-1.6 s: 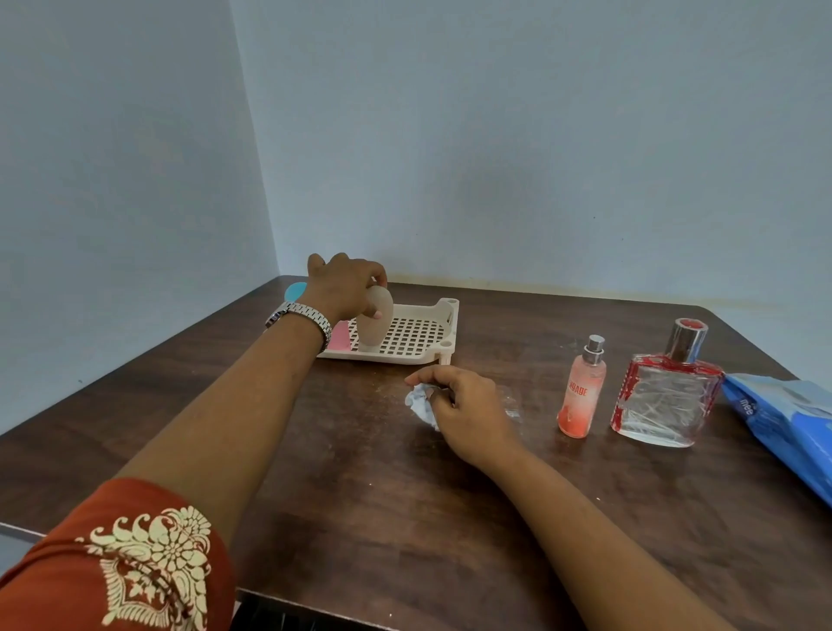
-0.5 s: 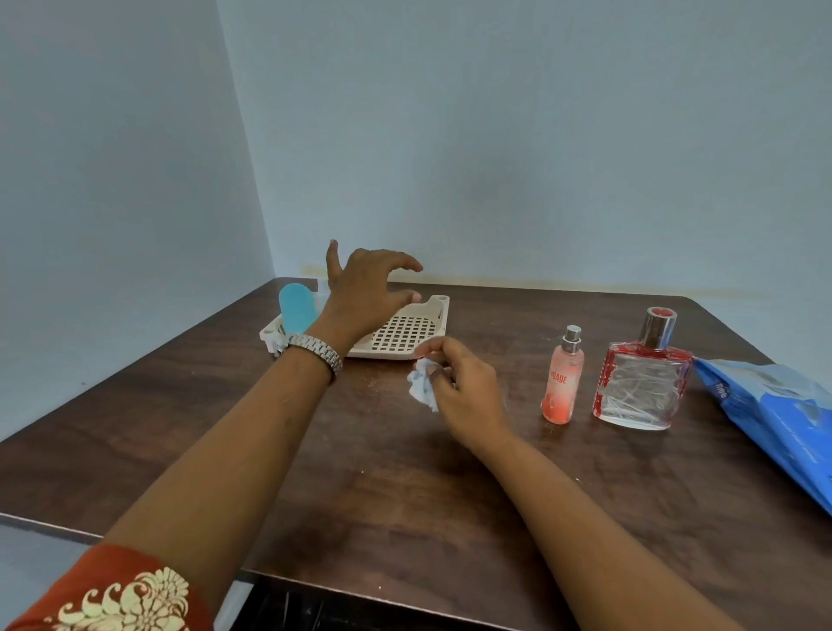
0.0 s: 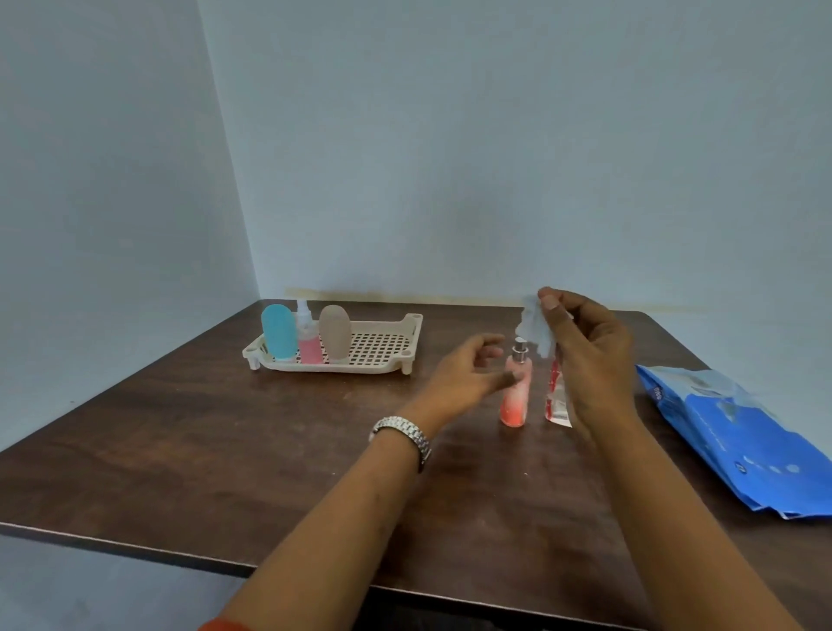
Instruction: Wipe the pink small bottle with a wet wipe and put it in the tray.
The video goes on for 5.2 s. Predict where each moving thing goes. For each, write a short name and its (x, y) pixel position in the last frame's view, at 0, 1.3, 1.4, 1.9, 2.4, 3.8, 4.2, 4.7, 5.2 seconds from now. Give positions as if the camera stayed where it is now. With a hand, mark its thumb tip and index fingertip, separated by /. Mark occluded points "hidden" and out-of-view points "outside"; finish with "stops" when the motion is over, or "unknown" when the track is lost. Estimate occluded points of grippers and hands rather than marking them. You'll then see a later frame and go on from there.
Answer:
small pink perfume bottle with silver sprayer: (516, 386) (457, 410) (457, 414) (455, 408) (454, 410) (443, 393) (439, 397) (439, 402) (452, 397)
white wet wipe: (536, 325) (443, 356) (442, 358) (459, 369) (452, 371) (468, 354) (435, 367) (421, 375) (463, 361)
left hand: (523, 375)/(507, 342) (468, 386)/(457, 380) (464, 387)/(457, 383) (473, 381)/(463, 364) (469, 384)/(464, 373) (450, 382)/(448, 369) (449, 383)/(443, 374) (444, 388)/(441, 379) (469, 401)/(446, 383)
right hand: (548, 299)/(541, 290) (441, 343)/(436, 350) (439, 340)/(437, 342) (448, 353)/(444, 348) (445, 348)/(431, 350) (473, 334)/(459, 336) (438, 373)/(437, 368) (427, 379)/(421, 372) (460, 358)/(440, 365)

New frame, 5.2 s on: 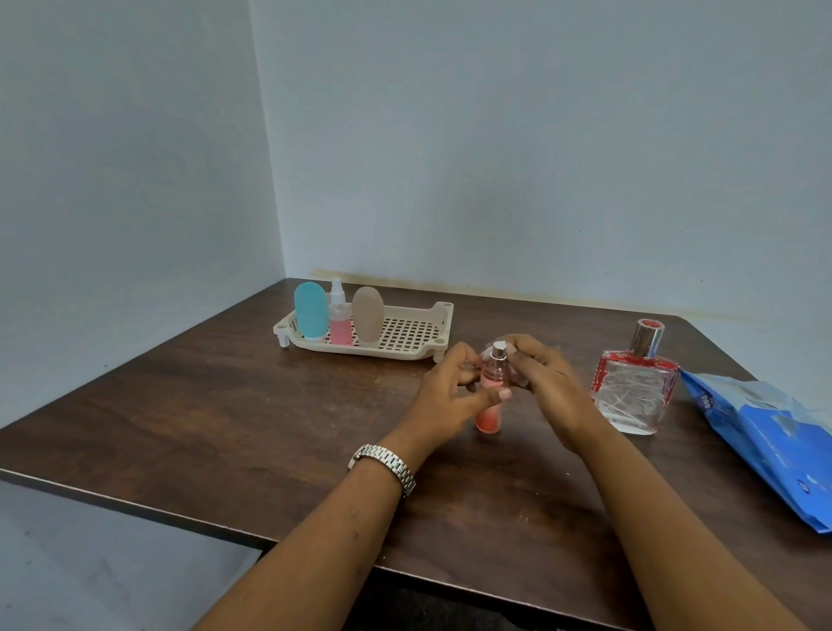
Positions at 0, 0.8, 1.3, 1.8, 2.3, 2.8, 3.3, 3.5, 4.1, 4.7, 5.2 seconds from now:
small pink perfume bottle with silver sprayer: (493, 388) (477, 379) (461, 380) (440, 371) (459, 385) (428, 363) (452, 379) (433, 366) (451, 379) (436, 372) (456, 385)
white wet wipe: (508, 351) (501, 370) (490, 385) (484, 381) (478, 377) (478, 377) (478, 378) (474, 384) (475, 381) (461, 395) (486, 378)
left hand: (513, 393)/(487, 373) (475, 353)/(491, 357) (455, 336)/(473, 351) (430, 326)/(450, 345) (459, 337)/(475, 357) (411, 326)/(438, 342) (446, 335)/(464, 348) (416, 327)/(444, 346) (441, 338)/(460, 348) (434, 328)/(446, 341) (467, 341)/(469, 348)
right hand: (504, 348)/(483, 354) (493, 349)/(489, 336) (478, 365)/(466, 353) (446, 388)/(429, 377) (476, 365)/(464, 352) (436, 395)/(421, 386) (471, 362)/(465, 350) (447, 380)/(438, 367) (467, 366)/(460, 356) (447, 381)/(436, 369) (476, 354)/(469, 342)

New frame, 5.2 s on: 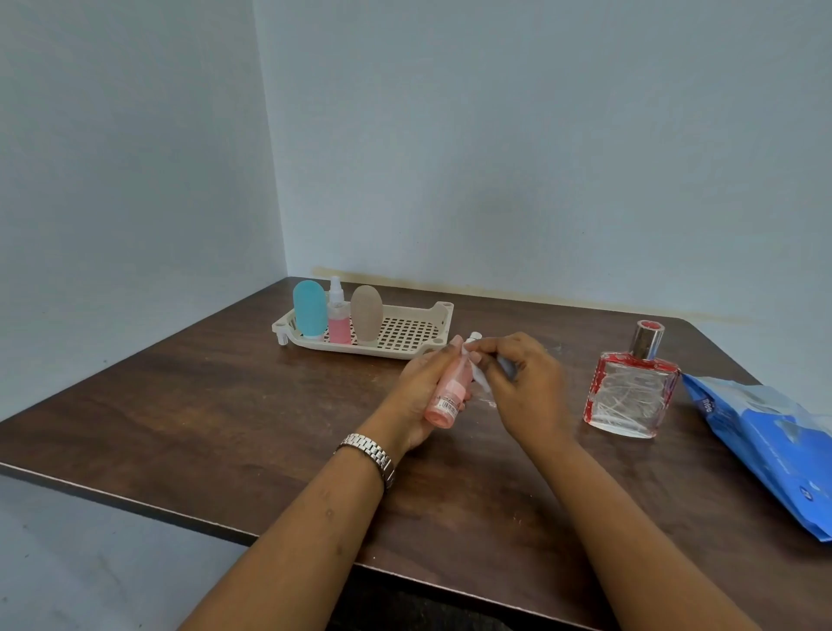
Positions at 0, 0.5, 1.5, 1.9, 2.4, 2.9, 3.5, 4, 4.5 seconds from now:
small pink perfume bottle with silver sprayer: (452, 385) (434, 370) (435, 368) (442, 372) (441, 376) (450, 388) (446, 385) (444, 385) (429, 369)
white wet wipe: (482, 379) (456, 398) (448, 402) (451, 395) (448, 388) (469, 388) (469, 390) (464, 396) (447, 411)
left hand: (464, 340)/(467, 348) (442, 332)/(449, 343) (429, 338)/(448, 346) (433, 330)/(453, 345) (437, 329)/(454, 345) (451, 336)/(463, 350) (444, 336)/(458, 348) (442, 339)/(457, 349) (418, 324)/(438, 341)
right hand: (472, 354)/(466, 341) (443, 378)/(432, 366) (437, 385)/(424, 373) (443, 377)/(430, 365) (443, 382)/(428, 369) (462, 364)/(455, 349) (459, 369)/(452, 356) (459, 371)/(450, 362) (435, 391)/(422, 383)

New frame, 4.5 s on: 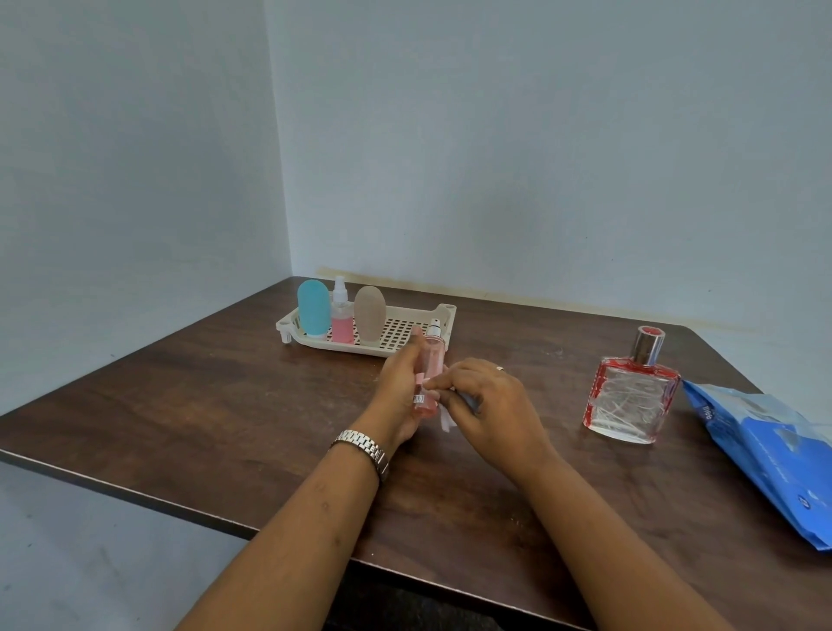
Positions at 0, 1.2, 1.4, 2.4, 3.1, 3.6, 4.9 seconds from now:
small pink perfume bottle with silver sprayer: (430, 370) (450, 389) (452, 391) (448, 380) (453, 380) (442, 377) (416, 356)
white wet wipe: (447, 411) (469, 387) (474, 386) (473, 385) (477, 379) (478, 387) (434, 395)
left hand: (421, 325)/(440, 342) (453, 348)/(468, 360) (458, 345)/(476, 365) (452, 338)/(467, 354) (455, 345)/(468, 347) (443, 346)/(454, 347) (411, 326)/(439, 333)
right hand: (436, 391)/(423, 383) (463, 364)/(455, 352) (471, 361)/(463, 351) (474, 357)/(469, 344) (476, 355)/(468, 341) (446, 376)/(441, 361) (439, 378)/(423, 361)

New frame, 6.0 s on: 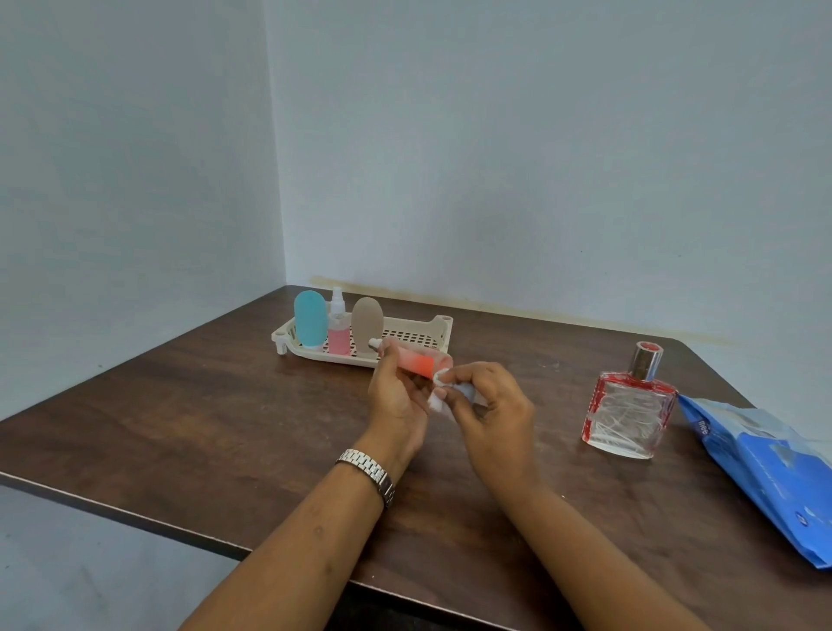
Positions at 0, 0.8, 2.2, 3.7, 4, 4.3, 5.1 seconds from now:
small pink perfume bottle with silver sprayer: (415, 359) (433, 362) (449, 367) (480, 398) (479, 403) (488, 411) (481, 385)
white wet wipe: (446, 397) (481, 395) (502, 367) (498, 367) stops
left hand: (389, 335)/(425, 345) (429, 345)/(428, 346) (444, 356)/(443, 341) (494, 403)/(486, 367) (496, 409)/(495, 383) (498, 414)/(505, 389) (495, 406)/(480, 385)
right hand: (442, 388)/(441, 376) (483, 378)/(475, 365) (512, 354)/(502, 343) (499, 359)/(482, 352) (484, 363)/(476, 340) (475, 364)/(476, 359) (472, 377)/(481, 334)

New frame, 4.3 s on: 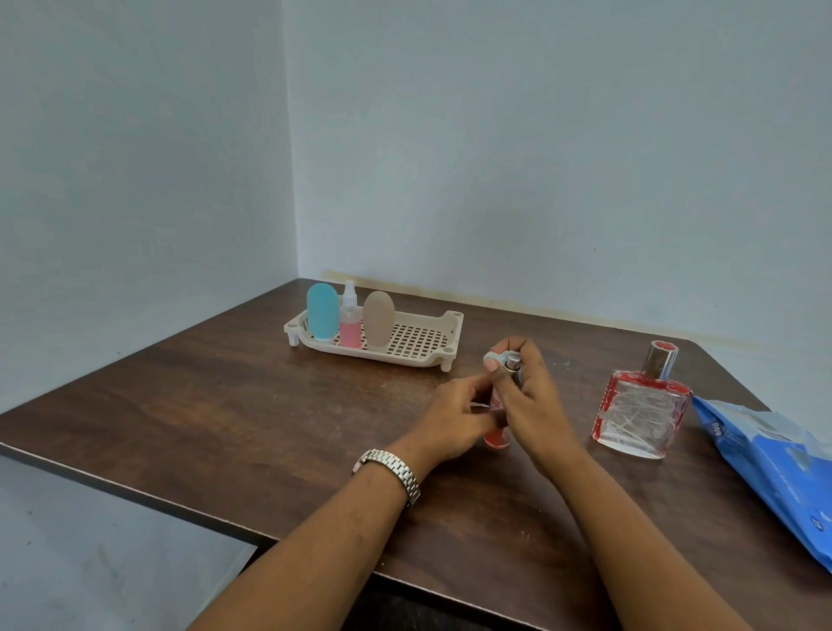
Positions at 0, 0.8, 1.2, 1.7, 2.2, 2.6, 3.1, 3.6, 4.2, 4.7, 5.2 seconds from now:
small pink perfume bottle with silver sprayer: (498, 406) (492, 380) (494, 392) (443, 335) (481, 366) (479, 357) (475, 361) (459, 349) (460, 355) (458, 360) (422, 351)
white wet wipe: (502, 362) (506, 358) (519, 364) (463, 368) (476, 341) (490, 352) (474, 341) (487, 374) (491, 395) (502, 391) (499, 395)
left hand: (508, 410)/(515, 385) (506, 401)/(490, 380) (507, 403)/(488, 382) (454, 347)/(448, 339) (493, 374)/(489, 362) (475, 360)/(476, 351) (486, 367)/(474, 344) (474, 362)/(474, 347) (480, 361)/(461, 331) (477, 367)/(459, 343) (445, 351)/(415, 333)
right hand: (486, 358)/(487, 353) (483, 372)/(493, 329) (502, 365)/(512, 329) (466, 384)/(462, 339) (489, 373)/(468, 335) (493, 369)/(479, 336) (479, 371)/(463, 330) (470, 380)/(471, 335) (484, 377)/(470, 384) (489, 375)/(484, 367) (495, 377)/(482, 381)

